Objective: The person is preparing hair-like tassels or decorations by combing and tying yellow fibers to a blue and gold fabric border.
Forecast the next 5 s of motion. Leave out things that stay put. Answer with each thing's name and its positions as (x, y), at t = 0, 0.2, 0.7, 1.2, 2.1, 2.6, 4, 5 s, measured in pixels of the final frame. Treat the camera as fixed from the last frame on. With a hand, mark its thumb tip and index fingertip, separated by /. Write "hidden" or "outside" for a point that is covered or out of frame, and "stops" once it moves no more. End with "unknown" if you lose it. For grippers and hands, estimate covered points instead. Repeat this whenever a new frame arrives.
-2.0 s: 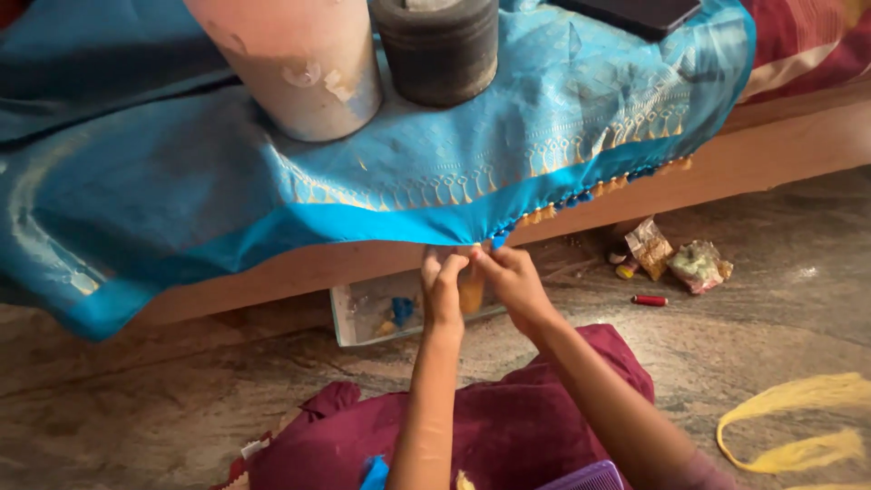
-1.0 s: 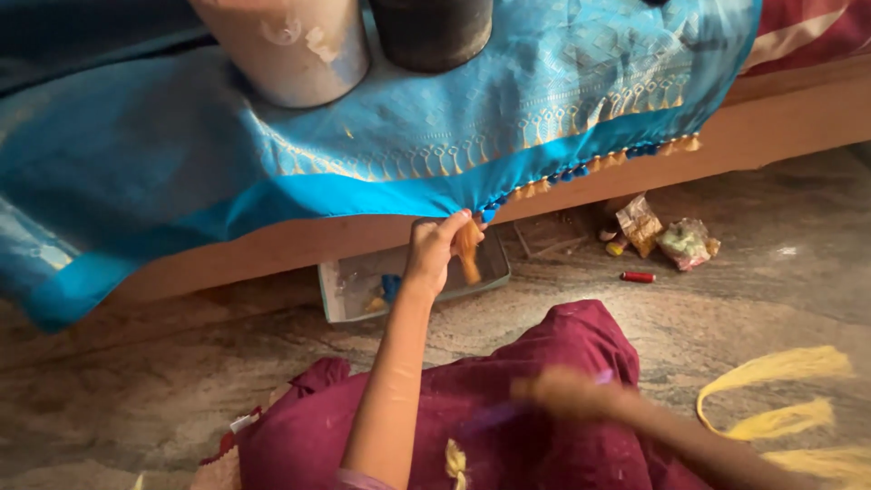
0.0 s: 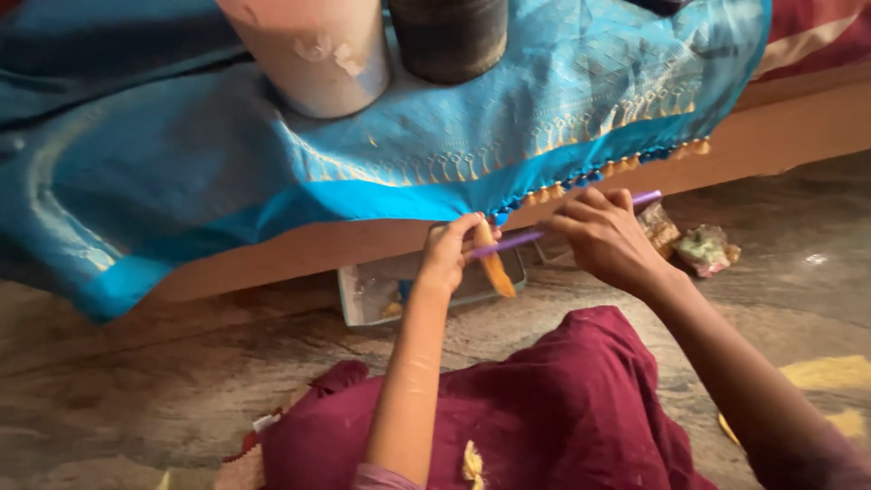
purple comb: (561, 223) (564, 207) (592, 261) (595, 253) (560, 439) stops
left hand: (475, 215)/(484, 218) (476, 216)/(484, 221) (478, 216)/(486, 219) (485, 218)/(494, 229) (494, 236)/(493, 231) (485, 237)/(494, 243) (489, 233)/(490, 243) (492, 238)/(482, 237)
right hand: (568, 230)/(543, 221) (565, 219)/(540, 215) (569, 247)/(552, 223) (565, 243)/(540, 240) (488, 216)/(483, 227) (497, 249)/(485, 252) (402, 142)/(397, 147) (419, 163)/(417, 166)

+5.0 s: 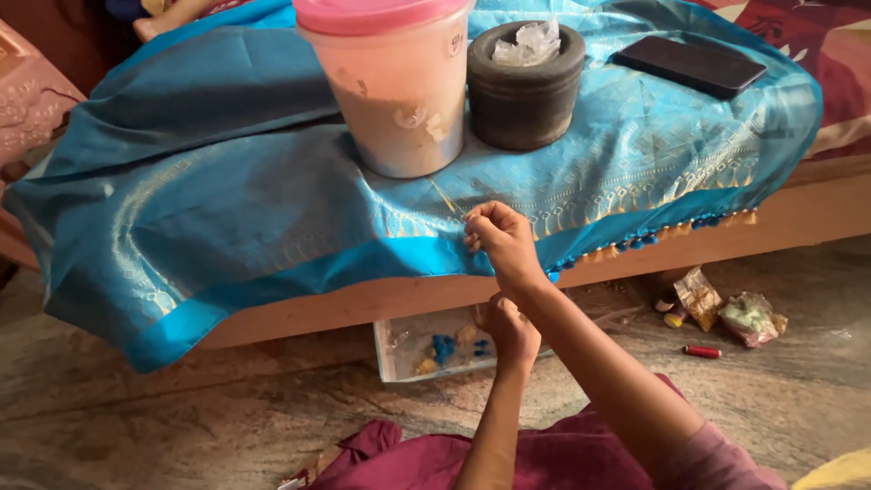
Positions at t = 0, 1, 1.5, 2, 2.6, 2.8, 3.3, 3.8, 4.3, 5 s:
thin gold thread: (448, 201) hidden hidden hidden outside (723, 446) (592, 337) (535, 289) (540, 293) (537, 296)
left hand: (536, 293)/(525, 291) (527, 277)/(528, 276) (521, 277)/(524, 279) (526, 280)/(528, 278) (523, 281)/(527, 282) (523, 284)/(527, 285) (523, 283)/(525, 283) (520, 286)/(527, 280) (533, 295)/(547, 297) (532, 301)/(526, 296)

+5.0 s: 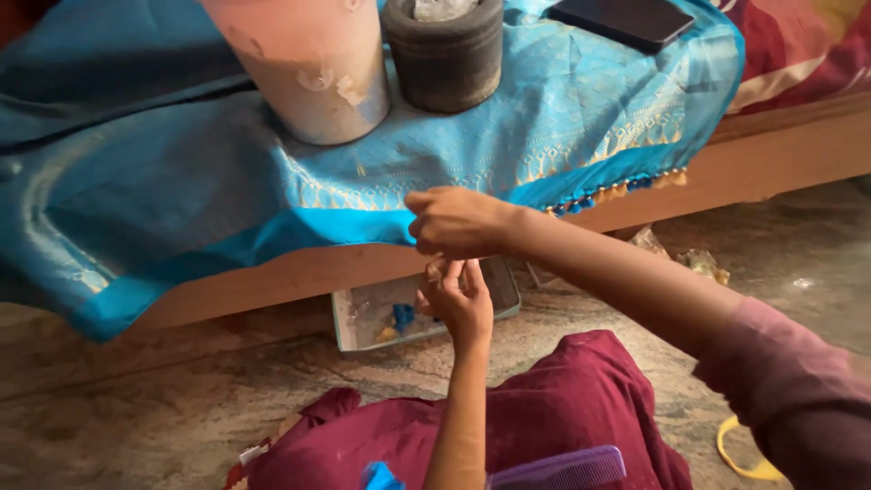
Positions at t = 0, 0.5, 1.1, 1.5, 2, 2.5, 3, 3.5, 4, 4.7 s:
thin gold thread: (475, 252) (472, 254) (460, 243) (459, 247) (467, 246) (460, 248) (460, 245) (464, 241) (450, 240) (475, 239)
left hand: (474, 259)/(470, 256) (464, 250)/(470, 254) (460, 249)/(466, 250) (462, 250)/(459, 247) (464, 251)/(473, 250) (466, 252)/(462, 249) (461, 253)/(464, 249) (467, 247)/(465, 248) (464, 244)/(467, 247) (481, 247)/(474, 251)
right hand: (431, 250)/(443, 246) (478, 252)/(472, 245) (480, 249)/(470, 239) (444, 235)/(451, 233) (474, 256)/(472, 248) (446, 241)/(449, 234) (475, 250)/(469, 243) (482, 254)/(471, 242) (484, 249)/(483, 242) (481, 232)/(477, 238)

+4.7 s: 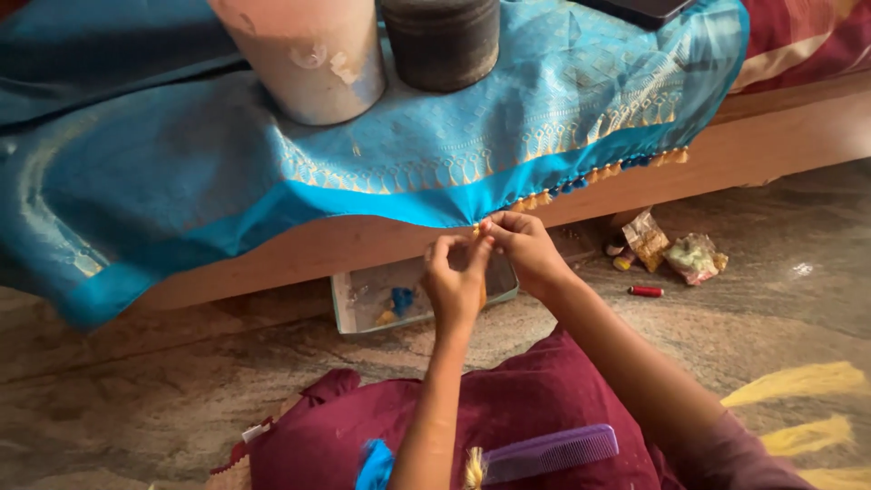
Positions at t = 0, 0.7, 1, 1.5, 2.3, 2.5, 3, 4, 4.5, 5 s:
left hand: (484, 238)/(477, 242) (466, 224)/(462, 226) (477, 232)/(473, 230) (476, 235)/(468, 238) (479, 239)/(480, 237) (475, 239)/(470, 236) (473, 234)/(472, 241) (485, 239)/(483, 234) (484, 232)/(476, 234) (470, 230)/(465, 234)
right hand: (485, 223)/(480, 228) (483, 238)/(483, 237) (485, 231)/(485, 226) (479, 242)/(483, 223) (492, 238)/(495, 234) (487, 241)/(484, 229) (483, 246)/(485, 236) (498, 238)/(495, 226) (493, 234)/(492, 225) (497, 237)/(497, 236)

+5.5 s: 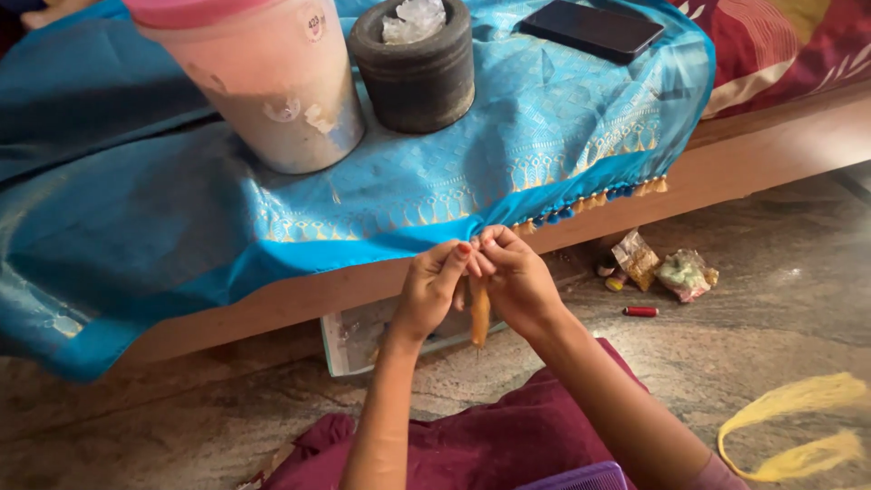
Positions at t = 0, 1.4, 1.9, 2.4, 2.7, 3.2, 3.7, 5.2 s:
black-handled scissors: hidden hidden (625, 411) (610, 376) (610, 373) (636, 381) (621, 318) (561, 258)
golden-yellow fiber bundle: (479, 305) (471, 299) (455, 284) (468, 299) (461, 295) (456, 268) (456, 285) (452, 298)
thin gold thread: (472, 248) (459, 260) (446, 253) (449, 253) (446, 252) hidden hidden hidden
left hand: (462, 245)/(483, 269) (455, 264)/(453, 267) (439, 261)/(442, 260) (439, 260)/(442, 261) (439, 261)/(442, 264) (435, 253)/(424, 244) (448, 241)/(457, 248) (436, 258)/(448, 253)
right hand: (487, 239)/(487, 243) outside (591, 432)/(612, 432) (564, 365)/(582, 376) (561, 358)/(578, 369) (575, 364)/(590, 372) (594, 340)/(620, 320) (571, 286)/(587, 250)

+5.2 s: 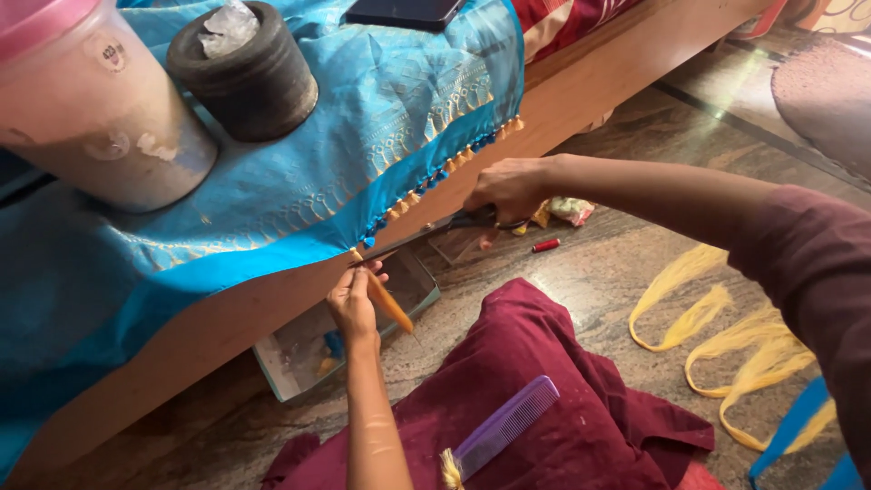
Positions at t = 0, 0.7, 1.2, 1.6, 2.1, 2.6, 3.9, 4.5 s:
black-handled scissors: (442, 226) (446, 227) (482, 247) (547, 424) (581, 449) stops
golden-yellow fiber bundle: (388, 301) (389, 302) (381, 304) (380, 304) (389, 311) (390, 320) (484, 377) (482, 373)
left hand: (359, 267)/(371, 259) (364, 266)/(376, 259) (354, 276)/(367, 274) (354, 276)/(365, 271) (363, 276)/(373, 271) (331, 284)/(342, 274) (361, 265)/(368, 263) (335, 267)/(359, 252)
right hand: (486, 253)/(493, 215) (494, 254)/(498, 216) (517, 277)/(521, 255) (597, 473)/(575, 426) (491, 392)/(491, 373) (454, 359)/(456, 363) (503, 384)/(502, 389) (498, 383)/(495, 384)

